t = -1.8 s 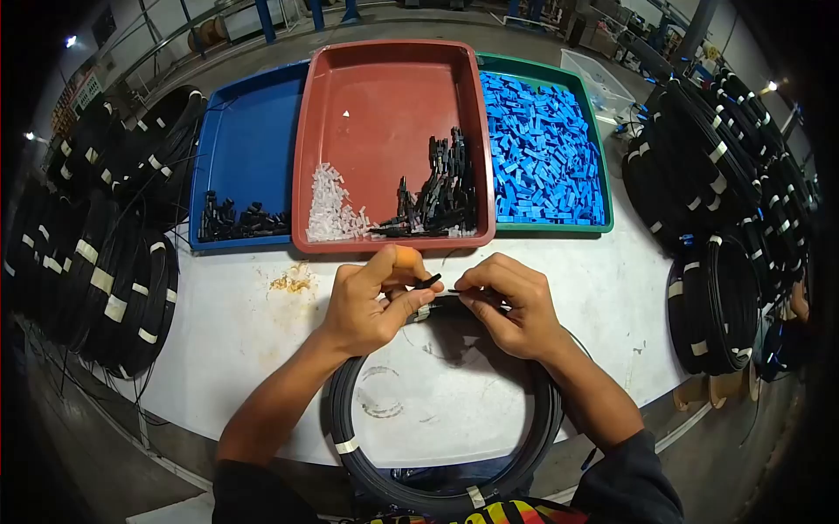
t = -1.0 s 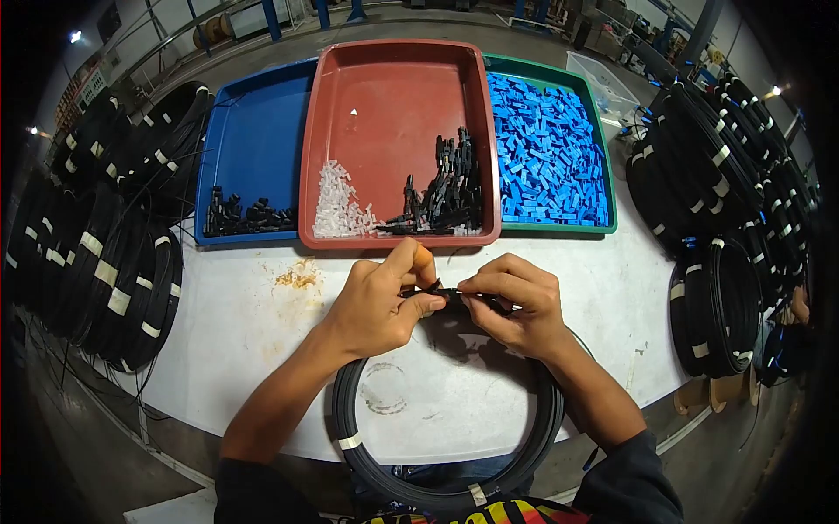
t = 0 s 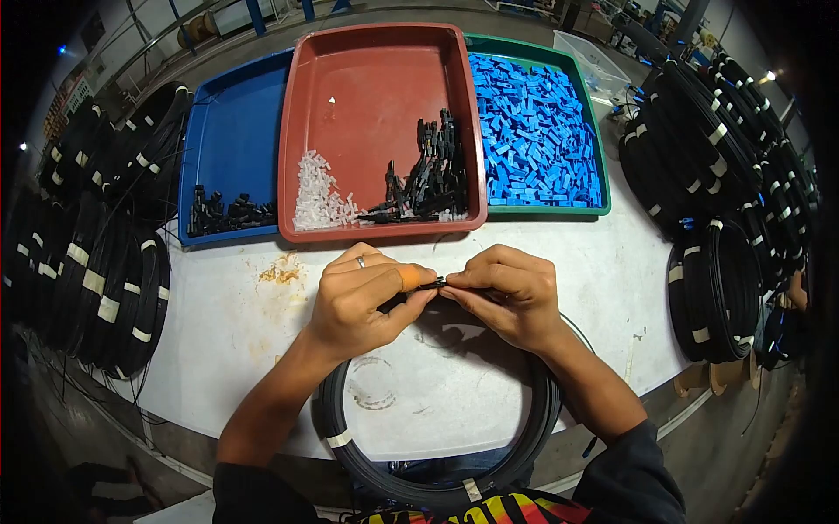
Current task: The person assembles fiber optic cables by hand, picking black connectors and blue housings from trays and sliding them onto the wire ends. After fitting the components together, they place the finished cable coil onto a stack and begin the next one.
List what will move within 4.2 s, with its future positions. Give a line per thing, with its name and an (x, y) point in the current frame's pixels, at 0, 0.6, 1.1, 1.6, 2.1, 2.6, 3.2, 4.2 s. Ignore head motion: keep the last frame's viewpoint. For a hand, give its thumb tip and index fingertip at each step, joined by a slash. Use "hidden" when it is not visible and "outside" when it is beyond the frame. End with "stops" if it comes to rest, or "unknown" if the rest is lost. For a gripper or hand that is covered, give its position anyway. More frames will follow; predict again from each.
left hand: (430, 295)/(426, 281) (431, 300)/(432, 288) (424, 299)/(422, 284) (428, 304)/(426, 287) (424, 300)/(422, 286) (434, 303)/(430, 302) (431, 304)/(434, 295) (417, 297)/(410, 255)
right hand: (451, 293)/(452, 279) (449, 301)/(450, 289) (476, 295)/(480, 282) (460, 304)/(452, 288) (461, 293)/(456, 284) (461, 301)/(457, 290) (456, 299)/(453, 285) (478, 316)/(430, 285)

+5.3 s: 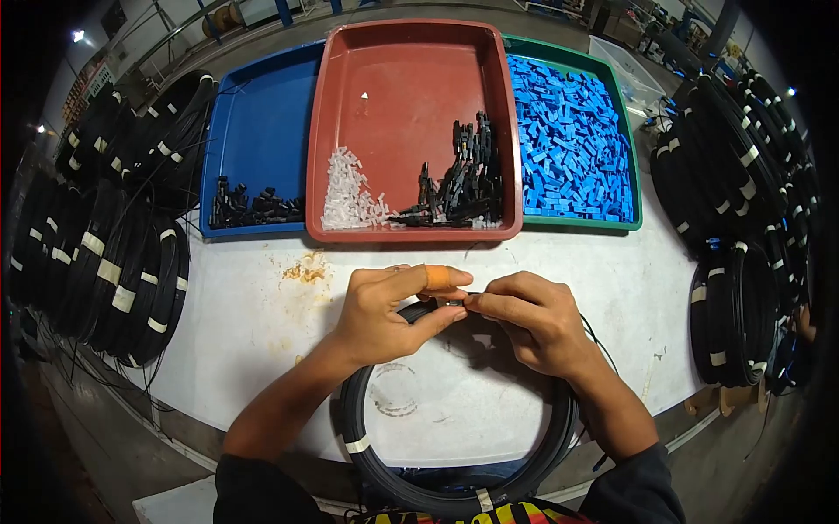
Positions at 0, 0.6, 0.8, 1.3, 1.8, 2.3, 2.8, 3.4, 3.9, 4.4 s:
black cable coil: (458, 403) (445, 382) (442, 377) (449, 388) (468, 410) (463, 405) stops
black fiber connector: (454, 301) (468, 300) (468, 300) (470, 294) (490, 275) (480, 285) (478, 293) (477, 307) (477, 323) (476, 324)
clear dust cap: hidden hidden hidden hidden (471, 273) (463, 284) (461, 292) (457, 316) (458, 332) hidden
left hand: (458, 311)/(464, 278) (368, 191)/(366, 183) (379, 196)/(371, 191) (384, 177)/(378, 172) (461, 277)/(459, 265) (456, 291)/(444, 238) (450, 293)/(452, 259) (466, 333)/(466, 275) (466, 356)/(471, 293) (466, 355)/(471, 298)
right hand: (503, 322)/(470, 298) (487, 309)/(482, 288) (485, 309)/(481, 288) (493, 304)/(490, 285) (512, 288)/(511, 273) (503, 296)/(503, 280) (505, 299)/(503, 287) (500, 302)/(504, 291) (495, 321)/(502, 311) (498, 321)/(504, 312)

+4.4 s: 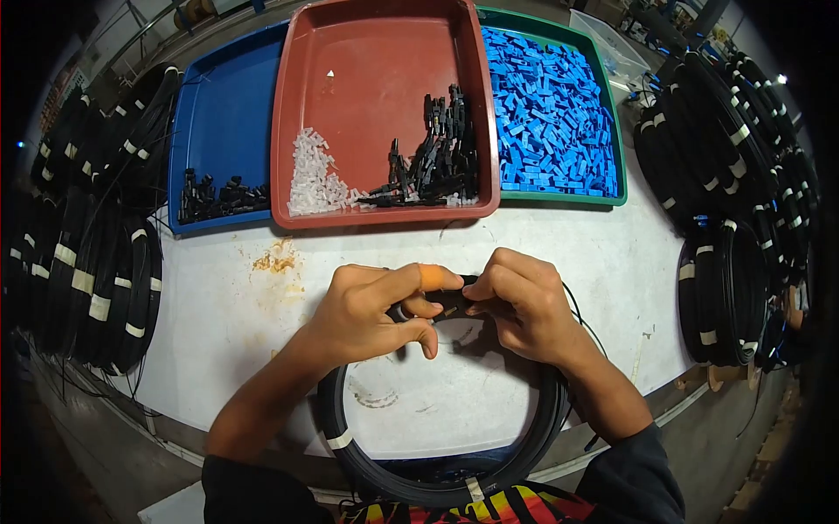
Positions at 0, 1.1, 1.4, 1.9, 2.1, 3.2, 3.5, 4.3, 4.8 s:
black cable coil: (440, 393) (446, 392) (443, 395) (450, 401) (466, 402) (498, 345) (500, 341) (499, 337) (469, 382)
black fiber connector: (454, 309) (453, 303) (451, 302) (447, 290) (446, 289) hidden hidden hidden (470, 276)
left hand: (445, 343)/(446, 282) (440, 326)/(445, 286) (441, 332)/(437, 290) (410, 307)/(412, 226) (435, 235)/(433, 204) (591, 158)/(604, 157) (590, 166)/(602, 160) (584, 149)/(594, 145) (522, 142)/(520, 118)
right hand: (478, 305)/(483, 295) (476, 301)/(480, 295) (473, 300)/(479, 293) (465, 302)/(470, 285) (464, 303)/(464, 285) (480, 311)/(472, 285) (478, 305)/(474, 284) (473, 300)/(472, 277) (478, 285)/(487, 266)

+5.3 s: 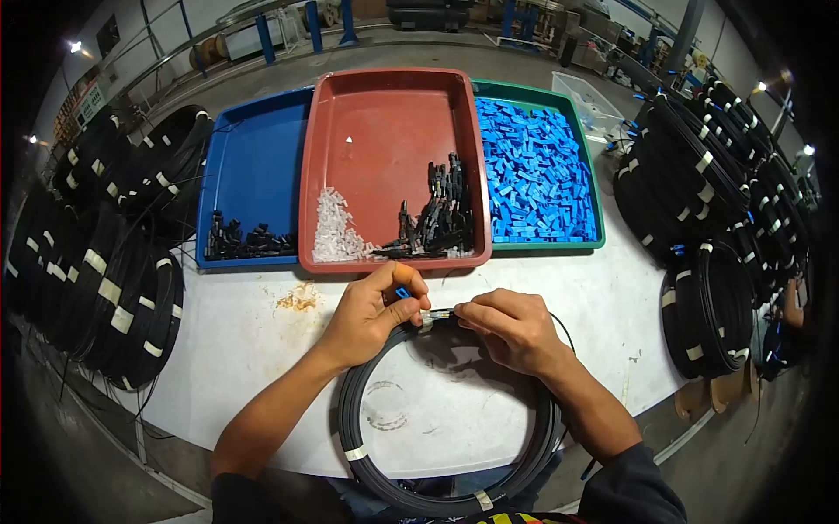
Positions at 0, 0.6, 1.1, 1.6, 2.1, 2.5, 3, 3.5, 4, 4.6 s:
black fiber connector: (444, 313) (446, 316) (448, 317) (448, 312) (444, 312) (457, 308) (471, 300) (461, 308) (457, 316) (456, 321)
clear dust cap: (426, 314) hidden hidden hidden hidden (444, 305) (452, 296) hidden hidden hidden
blue connector housing: (402, 293) (416, 313) (419, 317) (417, 311) (421, 310) (418, 311) (425, 304) (427, 310) (430, 318) (435, 323)
left hand: (422, 306)/(420, 296) (434, 322)/(435, 307) (437, 327)/(437, 311) (436, 321)/(437, 306) (436, 323)/(435, 289) (430, 318)/(416, 299) (425, 317)/(413, 298) (427, 320)/(410, 287) (437, 329)/(424, 302) (440, 331)/(429, 304)
right hand: (469, 325)/(459, 310) (473, 341)/(445, 315) (475, 343)/(448, 316) (477, 340)/(449, 314) (478, 340)/(451, 315) (476, 322)/(469, 299) (481, 312)/(487, 293) (480, 311)/(487, 299) (477, 320)/(478, 308) (475, 323)/(474, 314)

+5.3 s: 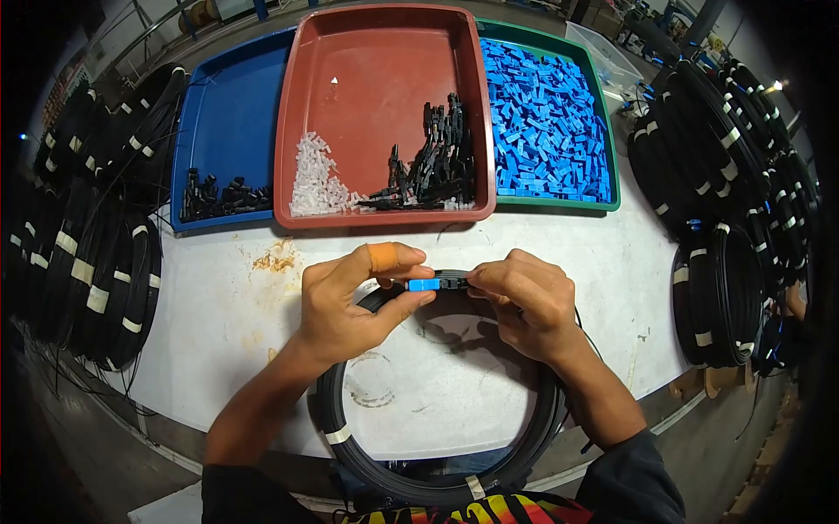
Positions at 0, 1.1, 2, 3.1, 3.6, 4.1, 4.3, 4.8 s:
black fiber connector: (451, 283) (450, 303) (448, 303) (453, 302) (455, 307) (452, 309) stops
blue connector housing: (423, 284) (423, 304) (425, 308) (446, 303) hidden hidden hidden hidden
left hand: (426, 294)/(416, 250) (429, 317)/(419, 258) (429, 315)/(423, 268) (438, 317)/(438, 302) (440, 328)/(442, 320) (442, 327)/(434, 327) stops
right hand: (483, 284)/(476, 277) (492, 312)/(480, 306) (488, 315)/(470, 300) (479, 305)/(474, 300) (481, 322)/(468, 302) (470, 319)/(465, 303) stops

